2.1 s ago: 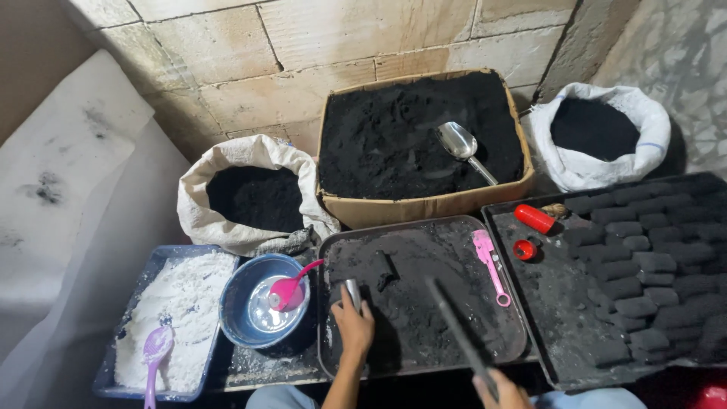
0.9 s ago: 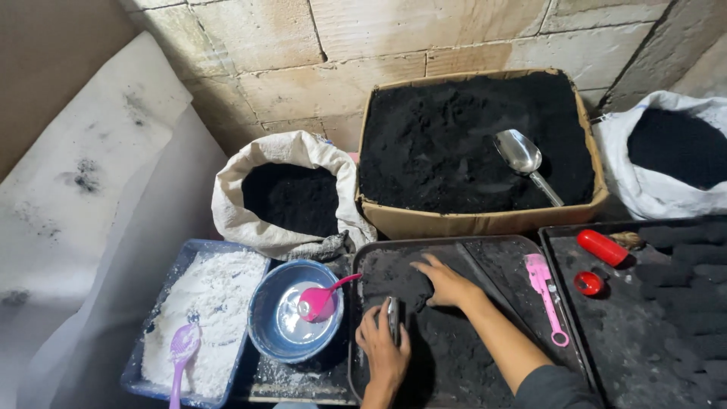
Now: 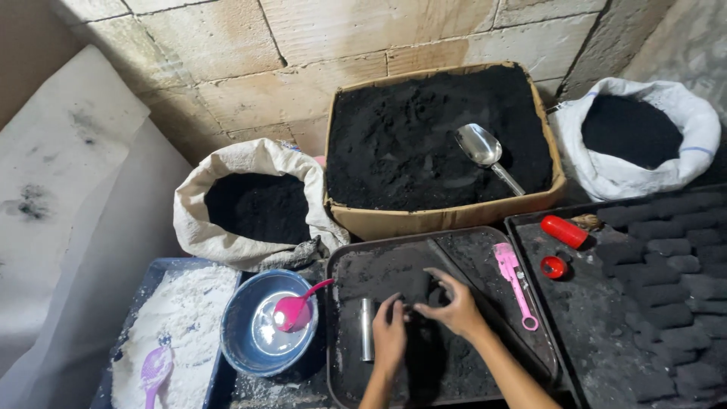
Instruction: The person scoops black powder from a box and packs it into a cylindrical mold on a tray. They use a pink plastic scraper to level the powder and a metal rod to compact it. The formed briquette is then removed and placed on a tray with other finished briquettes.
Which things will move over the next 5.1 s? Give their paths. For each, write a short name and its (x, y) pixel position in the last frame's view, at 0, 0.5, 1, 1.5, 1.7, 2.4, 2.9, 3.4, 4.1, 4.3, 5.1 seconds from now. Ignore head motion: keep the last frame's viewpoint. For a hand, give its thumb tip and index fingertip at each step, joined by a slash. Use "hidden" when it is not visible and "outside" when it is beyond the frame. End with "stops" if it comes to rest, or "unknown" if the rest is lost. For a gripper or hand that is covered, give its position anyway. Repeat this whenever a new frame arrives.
steel cylindrical mold: (367, 329) (367, 329) (367, 329) (367, 329) (367, 329) (367, 329) (367, 329) (346, 329) (344, 342) (340, 352) (358, 358)
black cylindrical briquette: (435, 294) (472, 307) (471, 302) (545, 277) (617, 256) (638, 261) (630, 253) hidden hidden hidden hidden
left hand: (398, 303)/(400, 295) (459, 301)/(459, 309) (458, 290)/(457, 293) (424, 310)/(430, 298) (433, 314)/(436, 300) (499, 307)/(500, 299) (415, 327)/(413, 304) (354, 340)/(337, 319) (356, 350)/(332, 325) (354, 357)/(337, 336) (371, 351)/(366, 347)
right hand: (417, 307)/(426, 271) (460, 326)/(468, 280) (458, 309)/(470, 269) (522, 289)/(555, 253) (593, 265)/(633, 232) (621, 265)/(651, 252) (572, 286)/(584, 273) (402, 356)/(432, 305) (395, 368)/(384, 351) (396, 360)/(381, 356) (474, 319)/(483, 299)

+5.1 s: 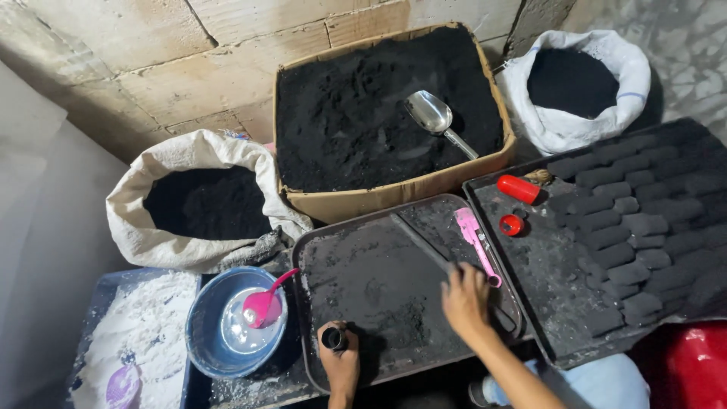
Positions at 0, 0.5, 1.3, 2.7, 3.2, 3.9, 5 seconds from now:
steel cylindrical mold: (334, 340) (334, 342) (336, 341) (336, 341) (347, 313) (309, 303) (301, 309)
long dark metal rod: (450, 269) (401, 252) (391, 244) stops
left hand: (347, 331)/(342, 328) (350, 333)/(341, 331) (349, 332)/(342, 330) (349, 332)/(345, 329) (359, 304)/(350, 297) (325, 307)/(314, 310) (320, 313)/(313, 308)
right hand: (443, 285)/(450, 264) (412, 256)/(409, 251) (454, 353)/(458, 326) (427, 350)/(426, 318) (385, 371)/(391, 300) (338, 373)/(326, 363) (339, 378)/(313, 366)

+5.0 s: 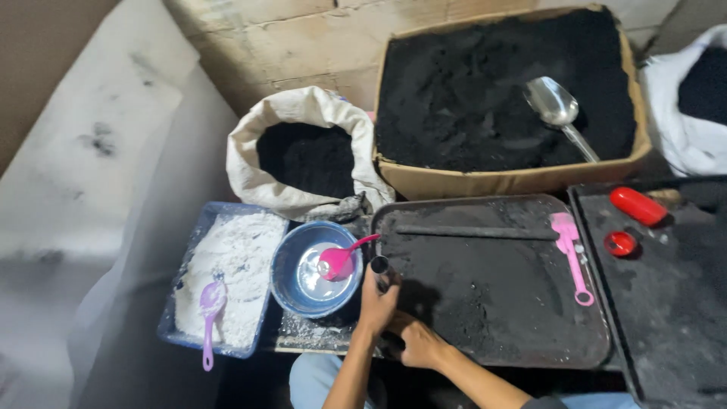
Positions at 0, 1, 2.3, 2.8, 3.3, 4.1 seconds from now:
steel cylindrical mold: (381, 274) (382, 276) (388, 283) (395, 284) (396, 290) (385, 297)
left hand: (395, 283)/(390, 276) (397, 284)/(393, 275) (405, 284)/(399, 283) (412, 286)/(408, 279) (411, 289)/(405, 290) (398, 293)/(393, 290)
right hand: (400, 348)/(377, 330) (414, 346)/(420, 347) (415, 360)/(425, 292) (429, 340)/(420, 292) (445, 346)/(483, 281) (432, 313)/(443, 275)

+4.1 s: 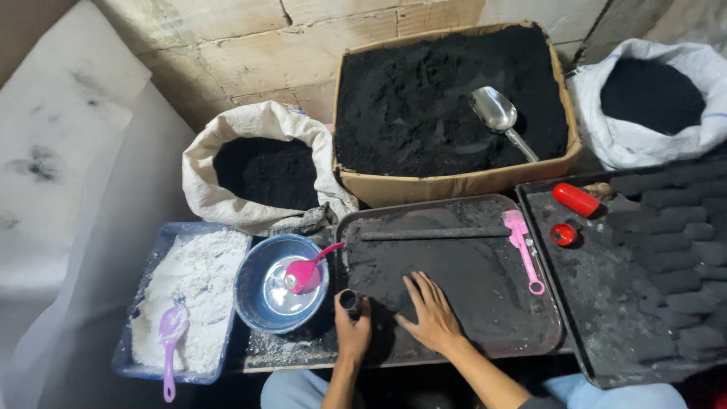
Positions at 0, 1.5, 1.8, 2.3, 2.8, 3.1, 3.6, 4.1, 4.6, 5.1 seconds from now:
right hand: (398, 316)/(406, 278) (400, 300)/(392, 292) (392, 303)/(392, 275) (404, 325)/(410, 283) (421, 306)/(419, 287) (416, 291)/(426, 262) (479, 270)/(509, 254) (482, 259)/(509, 239) (499, 265)/(507, 248) (509, 268)/(529, 244)

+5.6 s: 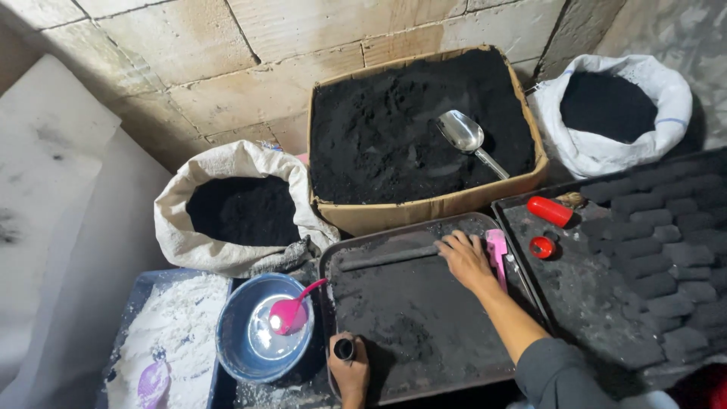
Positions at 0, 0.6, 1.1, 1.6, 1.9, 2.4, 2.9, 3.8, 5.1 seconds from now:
long dark metal rod: (411, 254) (402, 240) stops
pink plastic scraper: (500, 264) (504, 265) (499, 281) (510, 287) (522, 289) (497, 290) (499, 275) (475, 258) (434, 306)
right hand: (447, 254)/(437, 242) (501, 284)/(502, 263) (503, 298)/(501, 277) (514, 310)/(513, 285) (529, 314)/(529, 297) (502, 313)/(498, 295) (509, 293)/(502, 285) (482, 275)/(479, 269) (457, 307)/(439, 299)

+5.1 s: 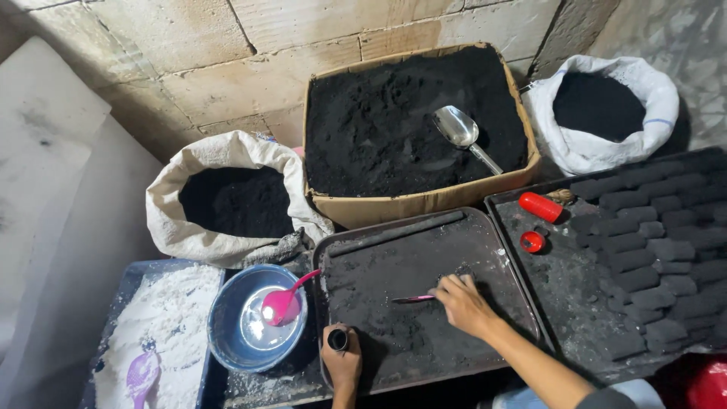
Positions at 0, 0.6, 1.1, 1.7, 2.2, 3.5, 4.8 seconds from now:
pink plastic scraper: (427, 298) (448, 299) (434, 312) (497, 291) (438, 318) (481, 323) (415, 312)
right hand: (449, 299)/(432, 292) (463, 312)/(458, 310) (449, 327)/(439, 312) (503, 310)/(500, 298) (446, 336)/(445, 325) (491, 340)/(491, 329) (429, 328)/(426, 322)

